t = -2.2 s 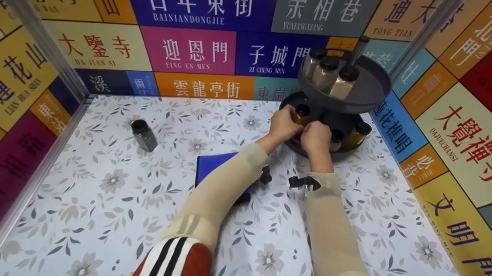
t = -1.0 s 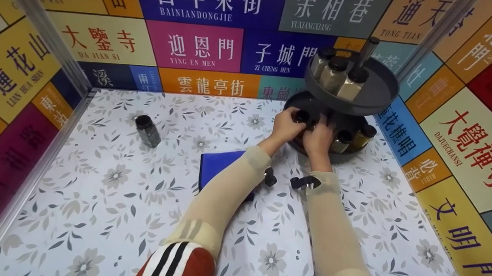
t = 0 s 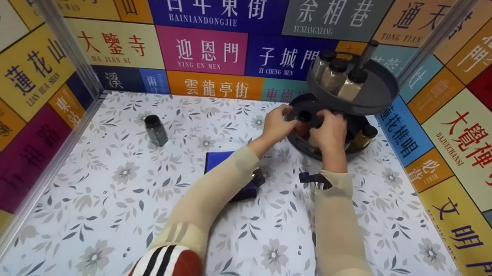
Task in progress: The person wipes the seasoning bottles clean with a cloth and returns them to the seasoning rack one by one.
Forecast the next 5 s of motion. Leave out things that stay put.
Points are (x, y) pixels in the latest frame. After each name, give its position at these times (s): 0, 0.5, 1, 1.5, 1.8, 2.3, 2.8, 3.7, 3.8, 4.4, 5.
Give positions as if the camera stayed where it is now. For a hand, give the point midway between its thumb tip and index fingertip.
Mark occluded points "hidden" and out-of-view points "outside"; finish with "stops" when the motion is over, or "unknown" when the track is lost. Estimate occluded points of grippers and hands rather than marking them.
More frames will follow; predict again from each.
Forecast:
blue cloth: (227, 170) (227, 170) (227, 170) (226, 179) (225, 173) (224, 161) (227, 151) (229, 149) (230, 147) (231, 142) (222, 151)
green herb bottle with black cap: (156, 131) (156, 131) (156, 131) (156, 131) (156, 131) (156, 131) (155, 132) (175, 115) (188, 117) (227, 135) (220, 129)
left hand: (298, 111) (276, 112) (272, 117) (245, 128) (217, 113) (161, 100) (163, 117) (185, 107) (197, 107) (238, 127) (231, 120)
right hand: (320, 118) (292, 122) (254, 164) (244, 146) (246, 141) (251, 131) (255, 125) (258, 120) (259, 119) (251, 121) (240, 130)

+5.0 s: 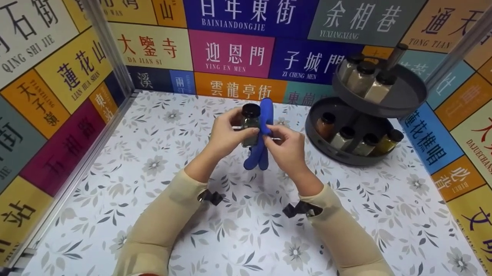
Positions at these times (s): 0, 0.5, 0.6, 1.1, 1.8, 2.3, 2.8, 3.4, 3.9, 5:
blue cloth: (263, 138) (252, 155) (257, 154) (274, 130) (265, 139) (265, 142) (264, 147) (269, 145) (270, 145) (272, 152)
green herb bottle with black cap: (250, 125) (250, 123) (252, 123) (259, 132) (253, 133) (250, 132) (253, 131) (254, 133) (254, 136) (259, 135)
left hand: (260, 117) (260, 115) (261, 117) (269, 128) (262, 128) (260, 128) (263, 127) (264, 128) (266, 132) (268, 133)
right hand: (268, 127) (267, 130) (269, 129) (284, 117) (276, 121) (274, 128) (280, 124) (280, 124) (276, 126) (282, 126)

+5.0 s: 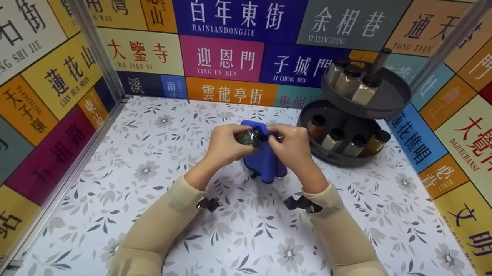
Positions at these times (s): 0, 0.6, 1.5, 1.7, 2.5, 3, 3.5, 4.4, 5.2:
blue cloth: (264, 155) (266, 156) (265, 155) (262, 148) (266, 151) (253, 164) (265, 140) (268, 137) (263, 150)
green herb bottle with black cap: (251, 137) (250, 142) (251, 138) (252, 135) (254, 137) (245, 127) (253, 134) (256, 138) (252, 134)
left hand: (259, 136) (260, 138) (261, 135) (260, 130) (263, 131) (253, 121) (262, 126) (265, 131) (261, 126)
right hand: (273, 129) (272, 130) (275, 125) (273, 121) (274, 124) (262, 136) (272, 125) stops

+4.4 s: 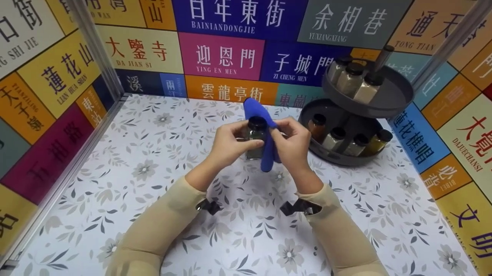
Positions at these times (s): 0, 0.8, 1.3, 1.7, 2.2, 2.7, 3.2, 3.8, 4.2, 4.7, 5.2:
blue cloth: (268, 136) (262, 149) (247, 156) (266, 138) (255, 157) (264, 135) (254, 160) (258, 148) (261, 155) (250, 160) (266, 139)
green herb bottle with black cap: (255, 137) (251, 132) (243, 123) (254, 134) (247, 127) (252, 134) (246, 127) (248, 134) (252, 135) (244, 127) (251, 134)
left hand: (265, 130) (261, 125) (254, 115) (263, 127) (257, 120) (262, 126) (257, 120) (259, 126) (261, 128) (254, 119) (262, 126)
right hand: (274, 123) (273, 124) (263, 131) (275, 122) (267, 130) (273, 125) (267, 131) (268, 128) (271, 127) (263, 134) (275, 124)

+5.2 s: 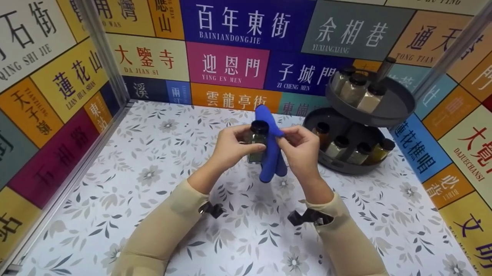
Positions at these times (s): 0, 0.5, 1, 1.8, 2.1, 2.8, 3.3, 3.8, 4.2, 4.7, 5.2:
blue cloth: (272, 146) (250, 168) (277, 148) (262, 174) (283, 150) (258, 169) (305, 143) (308, 141) (304, 141) (301, 143) (287, 144)
green herb bottle with black cap: (258, 141) (248, 131) (264, 145) (255, 134) (269, 151) (251, 134) (245, 148) (245, 153) (245, 153) (243, 152) (253, 136)
left hand: (268, 133) (257, 122) (273, 138) (263, 126) (278, 142) (259, 125) (253, 142) (253, 149) (255, 149) (248, 149) (260, 133)
right hand: (281, 131) (267, 141) (283, 127) (273, 141) (288, 128) (276, 139) (323, 116) (329, 115) (326, 116) (322, 116) (306, 119)

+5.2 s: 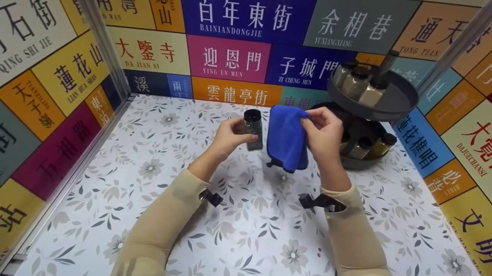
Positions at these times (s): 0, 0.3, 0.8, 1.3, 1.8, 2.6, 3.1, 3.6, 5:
blue cloth: (288, 138) (271, 136) (262, 144) (257, 159) (265, 156) (258, 160) (264, 160) (268, 158) (254, 160)
left hand: (260, 127) (267, 126) (260, 119) (257, 115) (266, 124) (259, 117) (260, 115) (267, 123) (258, 116)
right hand: (306, 113) (284, 120) (272, 129) (272, 135) (280, 126) (271, 134) (273, 132) (277, 128) (271, 139)

